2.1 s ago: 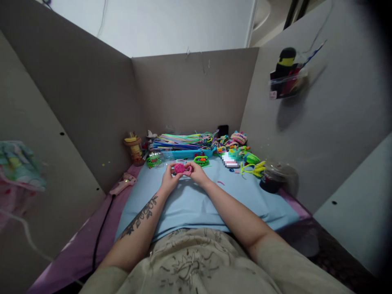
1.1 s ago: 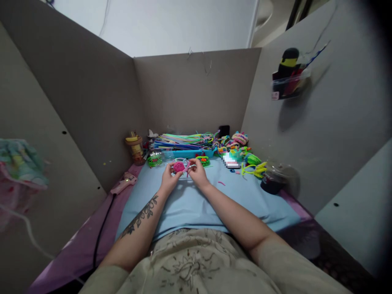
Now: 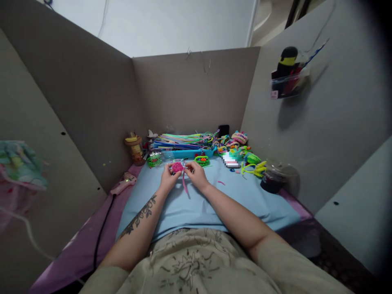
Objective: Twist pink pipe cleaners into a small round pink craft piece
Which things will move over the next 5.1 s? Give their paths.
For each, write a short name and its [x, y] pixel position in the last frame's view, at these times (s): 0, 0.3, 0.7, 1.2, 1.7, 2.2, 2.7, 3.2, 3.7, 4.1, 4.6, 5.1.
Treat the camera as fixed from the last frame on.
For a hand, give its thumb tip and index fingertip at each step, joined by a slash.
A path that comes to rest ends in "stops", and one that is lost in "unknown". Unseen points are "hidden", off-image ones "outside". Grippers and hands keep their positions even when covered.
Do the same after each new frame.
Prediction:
round pink and pale blue pipe cleaner craft piece: [177, 167] [179, 168] [179, 169] [179, 170] [181, 170] [175, 166] [181, 172] [183, 174] [182, 174] [182, 174] [182, 174] [183, 169]

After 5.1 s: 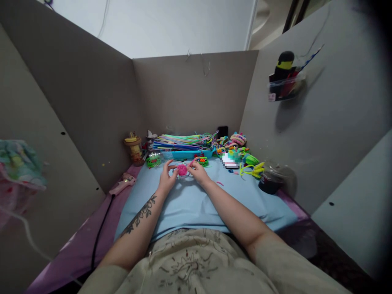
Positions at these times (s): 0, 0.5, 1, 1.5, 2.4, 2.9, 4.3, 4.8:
round pink and pale blue pipe cleaner craft piece: [182, 170] [183, 165] [179, 165] [178, 165] stops
left hand: [179, 170]/[173, 161] [182, 173]/[177, 164] [181, 170]/[175, 163] [179, 170]/[172, 163] [178, 170]/[173, 168] [180, 171]/[175, 169] [178, 170]/[174, 168] [177, 169]/[172, 168]
right hand: [186, 167]/[188, 169] [188, 163]/[190, 165] [185, 166]/[187, 167] [184, 168]/[185, 167] [192, 166]/[189, 167] [190, 164]/[188, 165] [182, 176]/[183, 172] [183, 171]/[184, 172]

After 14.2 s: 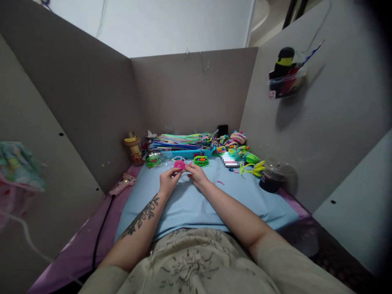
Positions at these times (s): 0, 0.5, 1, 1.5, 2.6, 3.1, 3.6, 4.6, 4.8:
left hand: [181, 172]/[181, 170] [180, 171]/[179, 169] [182, 172]/[181, 170] [181, 171]/[181, 170] [178, 169]/[176, 168] [181, 171]/[174, 170] [182, 172]/[174, 172] [178, 168]/[170, 170] [179, 169]/[171, 171]
right hand: [185, 166]/[187, 170] [188, 169]/[186, 170] [187, 167]/[186, 168] [183, 172]/[184, 172] [180, 178]/[181, 176] [183, 168]/[185, 169] [183, 169]/[185, 172] [180, 176]/[178, 171] [181, 172]/[181, 173]

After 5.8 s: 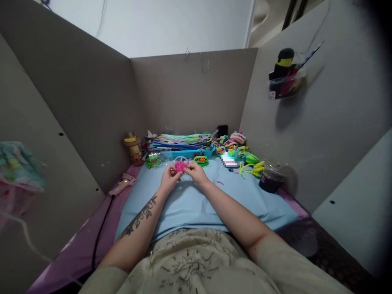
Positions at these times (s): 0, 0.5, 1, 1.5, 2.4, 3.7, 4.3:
left hand: [184, 172]/[175, 172] [184, 173]/[176, 172] [183, 173]/[176, 172] [179, 172]/[176, 169] [182, 171]/[180, 172] [174, 166]/[172, 165] [174, 167]/[171, 163]
right hand: [184, 168]/[187, 172] [187, 166]/[189, 166] [187, 166]/[189, 164] [190, 163]/[192, 165] [183, 167]/[185, 169] stops

